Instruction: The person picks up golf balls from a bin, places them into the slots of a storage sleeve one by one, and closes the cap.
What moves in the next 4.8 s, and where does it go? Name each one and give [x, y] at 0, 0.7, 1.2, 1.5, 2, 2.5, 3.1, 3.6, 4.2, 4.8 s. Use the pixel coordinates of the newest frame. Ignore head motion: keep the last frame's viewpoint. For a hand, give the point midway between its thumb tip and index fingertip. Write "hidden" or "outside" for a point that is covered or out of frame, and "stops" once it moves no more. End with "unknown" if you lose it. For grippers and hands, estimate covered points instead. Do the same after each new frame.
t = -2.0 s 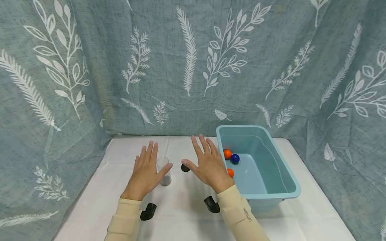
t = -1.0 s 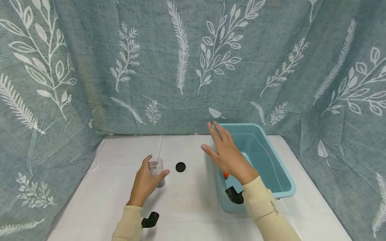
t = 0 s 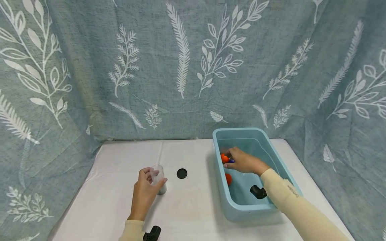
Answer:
clear plastic tube sleeve: [159, 179] [160, 181] [161, 182] [161, 182] [162, 181] [162, 179] [163, 175] [168, 170] [172, 174] [174, 177]
orange golf ball: [228, 179] [228, 179] [229, 179] [229, 176] [228, 172] [230, 167] [232, 145] [210, 146] [182, 154] [178, 158]
left hand: [153, 172] [154, 174] [154, 174] [155, 175] [156, 175] [157, 173] [159, 169] [165, 166] [169, 168] [171, 168]
right hand: [216, 159] [218, 176] [215, 179] [215, 177] [217, 172] [220, 166] [222, 145] [203, 146] [176, 153] [172, 156]

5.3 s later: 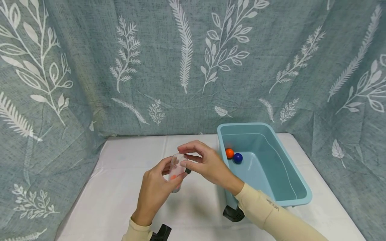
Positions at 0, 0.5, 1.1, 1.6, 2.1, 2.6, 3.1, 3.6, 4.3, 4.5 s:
right hand: [173, 155] [179, 150] [196, 141] [219, 131] [228, 139] [230, 150] [231, 156] [229, 157] [230, 155] [229, 153]

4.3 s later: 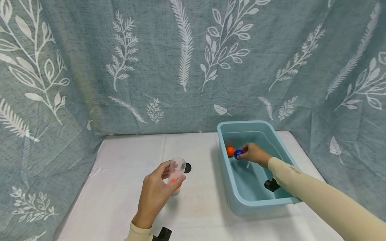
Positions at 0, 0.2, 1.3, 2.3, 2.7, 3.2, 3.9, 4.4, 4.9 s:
blue golf ball: [239, 154] [238, 153] [231, 133] [186, 158] [184, 162] [182, 168] [181, 181] stops
right hand: [229, 154] [229, 152] [223, 132] [178, 154] [176, 157] [175, 159] [183, 154] [201, 138] [216, 129]

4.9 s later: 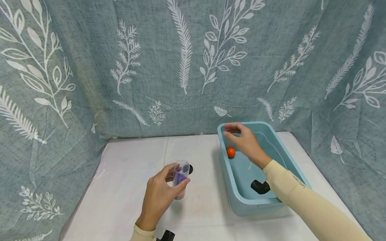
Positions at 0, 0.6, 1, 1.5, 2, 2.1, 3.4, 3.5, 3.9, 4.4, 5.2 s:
orange golf ball: [231, 153] [231, 153] [231, 153] [231, 152] [231, 151] [230, 151] [234, 144] [234, 143] [237, 139] [234, 131] [193, 155]
right hand: [215, 129] [221, 138] [225, 144] [225, 150] [223, 152] [223, 153] [224, 143] [225, 143] [227, 139] [224, 133] [184, 156]

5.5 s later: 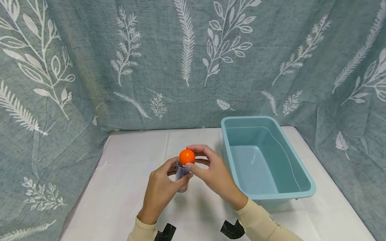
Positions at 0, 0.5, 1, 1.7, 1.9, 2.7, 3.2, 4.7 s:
clear plastic tube sleeve: [183, 175] [181, 176] [177, 177] [176, 177] [176, 177] [178, 180] stops
orange golf ball: [187, 158] [184, 161] [178, 167] [175, 170] [176, 171] [177, 174] stops
left hand: [181, 166] [179, 167] [173, 167] [172, 171] [173, 171] [173, 174] stops
right hand: [179, 155] [176, 159] [172, 163] [175, 162] [175, 163] [182, 159] [183, 160] [180, 161]

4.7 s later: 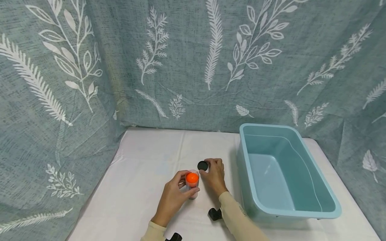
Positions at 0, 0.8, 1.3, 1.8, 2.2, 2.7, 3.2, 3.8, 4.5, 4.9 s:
black round cap: [203, 166] [205, 168] [206, 166] [206, 165] [204, 164] [198, 166] [191, 170] [191, 175] stops
left hand: [188, 179] [189, 179] [188, 179] [188, 180] [188, 180] [187, 179] [186, 176] [181, 178] [179, 173] [180, 173]
right hand: [195, 164] [196, 165] [197, 163] [197, 162] [195, 160] [190, 164] [182, 168] [182, 175] stops

